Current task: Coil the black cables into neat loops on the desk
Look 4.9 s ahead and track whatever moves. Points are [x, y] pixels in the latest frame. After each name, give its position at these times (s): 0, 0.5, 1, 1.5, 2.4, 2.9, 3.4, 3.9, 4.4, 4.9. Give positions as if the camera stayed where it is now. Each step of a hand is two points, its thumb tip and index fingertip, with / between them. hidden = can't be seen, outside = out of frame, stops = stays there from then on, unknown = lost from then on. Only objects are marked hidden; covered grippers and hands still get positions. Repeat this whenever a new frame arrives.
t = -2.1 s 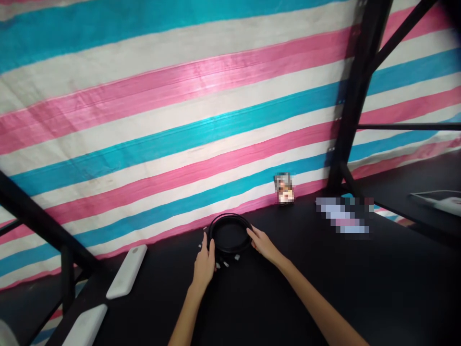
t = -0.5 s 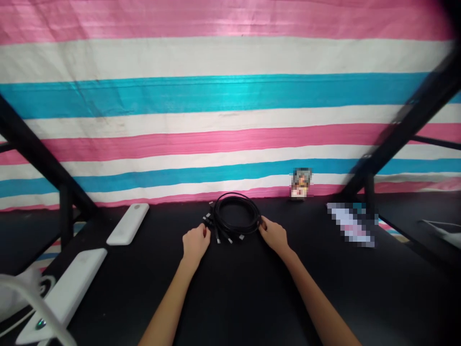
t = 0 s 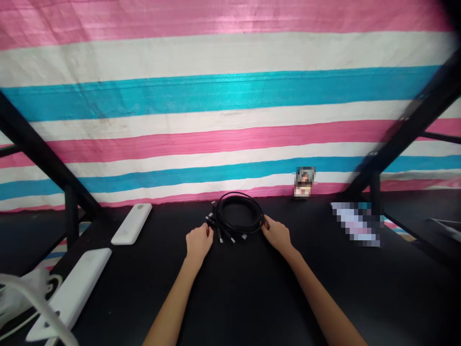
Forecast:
bundle of coiled black cables: [238, 214] [238, 214] [238, 215] [239, 214] [239, 215] [218, 218] [174, 221] stops
single black cable: hidden hidden hidden hidden hidden hidden hidden hidden [153, 213] [245, 257]
left hand: [210, 228]/[208, 233] [210, 228]/[208, 233] [210, 228]/[208, 234] [210, 228]/[208, 234] [209, 223]/[210, 228] [195, 217]/[199, 220] [182, 213]/[185, 215] [194, 220]/[193, 219] [158, 215]/[160, 212] [266, 283]/[263, 277]
right hand: [261, 222]/[261, 223] [262, 222]/[262, 223] [261, 223]/[261, 223] [261, 223]/[261, 223] [261, 213]/[259, 225] [227, 216]/[231, 217] [188, 220]/[188, 215] [202, 229]/[203, 214] [248, 228]/[240, 230] [266, 216]/[245, 224]

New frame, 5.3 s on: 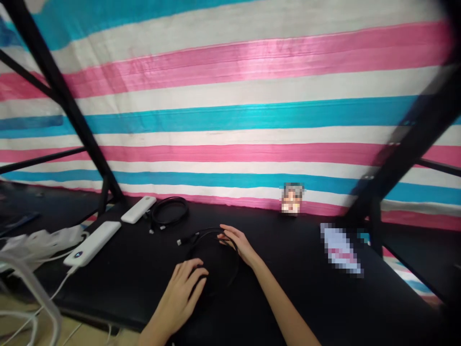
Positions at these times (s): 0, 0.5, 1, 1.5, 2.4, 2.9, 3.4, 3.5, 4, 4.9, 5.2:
single black cable: [210, 258] [204, 262] [206, 262] [214, 256] [217, 244] [225, 225] [228, 250] [229, 250] [218, 243] [223, 243] [219, 239]
left hand: [201, 281]/[208, 276] [186, 281]/[189, 267] [187, 274]/[181, 253] [188, 273]/[188, 255] [202, 225]/[201, 222] [176, 215]/[172, 208] [171, 214]/[177, 216] [171, 213]/[177, 216] [170, 214]/[176, 216] stops
right hand: [225, 231]/[220, 226] [216, 238]/[213, 229] [221, 236]/[216, 228] [234, 228]/[230, 223] [248, 218]/[248, 220] [301, 212]/[287, 214] [287, 212]/[286, 215] [282, 213]/[280, 215] [273, 217]/[272, 218] [275, 223]/[278, 222] [269, 222]/[271, 221]

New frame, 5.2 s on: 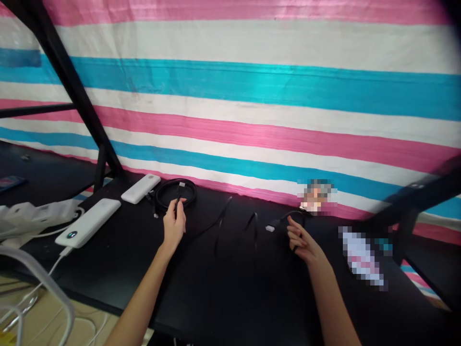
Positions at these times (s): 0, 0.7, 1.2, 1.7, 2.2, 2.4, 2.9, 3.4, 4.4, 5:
single black cable: [236, 234] [233, 237] [231, 234] [235, 237] [236, 231] [239, 232] [245, 242] [234, 243] [236, 244] [238, 239]
left hand: [181, 203]/[186, 200] [172, 201]/[178, 197] [173, 202]/[179, 197] [187, 204]/[190, 200] [171, 203]/[176, 196] [155, 199]/[161, 194] [192, 205]/[198, 206] [210, 214]/[223, 222] [211, 218]/[227, 227] [223, 225]/[221, 221]
right hand: [291, 221]/[293, 219] [319, 218]/[310, 217] [319, 218]/[313, 218] [336, 223]/[329, 223] [328, 220]/[323, 219] [342, 222]/[340, 220] [279, 219]/[275, 219] [255, 218]/[252, 224] [258, 219]/[247, 223] [273, 213]/[263, 212]

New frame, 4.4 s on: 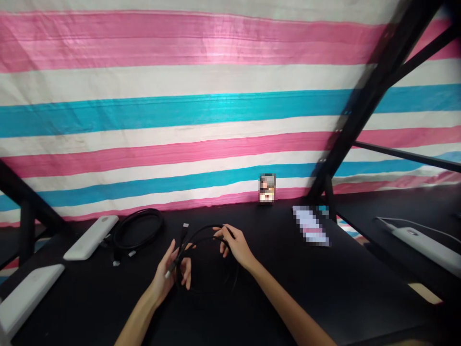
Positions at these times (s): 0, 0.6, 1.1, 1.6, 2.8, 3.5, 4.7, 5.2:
single black cable: [207, 259] [209, 253] [206, 268] [205, 269] [214, 284] [201, 256] [196, 256] [203, 264]
left hand: [177, 243]/[197, 245] [189, 246]/[190, 241] [183, 247]/[186, 241] [193, 249]/[195, 247] [200, 263]/[199, 258] [186, 244]/[181, 244] [181, 246]/[177, 246] [190, 250]/[184, 251]
right hand: [221, 227]/[214, 234] [234, 217]/[228, 218] [211, 245]/[207, 228] [215, 236]/[211, 231] [252, 198]/[266, 192] [220, 236]/[214, 239] [253, 200]/[267, 198] [231, 224]/[233, 231]

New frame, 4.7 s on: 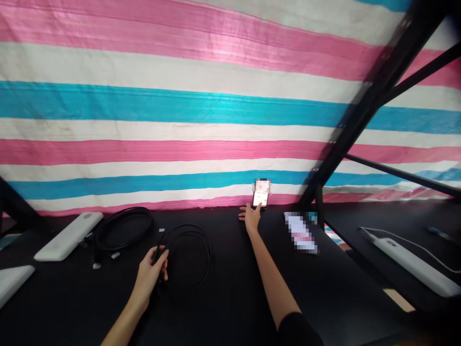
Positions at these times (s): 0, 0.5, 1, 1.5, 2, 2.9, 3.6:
single black cable: [185, 259] [192, 268] [194, 272] [194, 274] [187, 258] [195, 278] [207, 289]
left hand: [171, 249]/[166, 248] [179, 253]/[173, 253] [180, 254]/[174, 263] [182, 255]/[173, 269] [176, 247]/[168, 272] [184, 256]/[173, 277] [194, 261]/[186, 278]
right hand: [247, 203]/[260, 202] [224, 227]/[225, 234] [223, 227]/[223, 236] [224, 226]/[222, 228] [206, 236]/[200, 237] [223, 222]/[219, 222] [221, 225]/[217, 228]

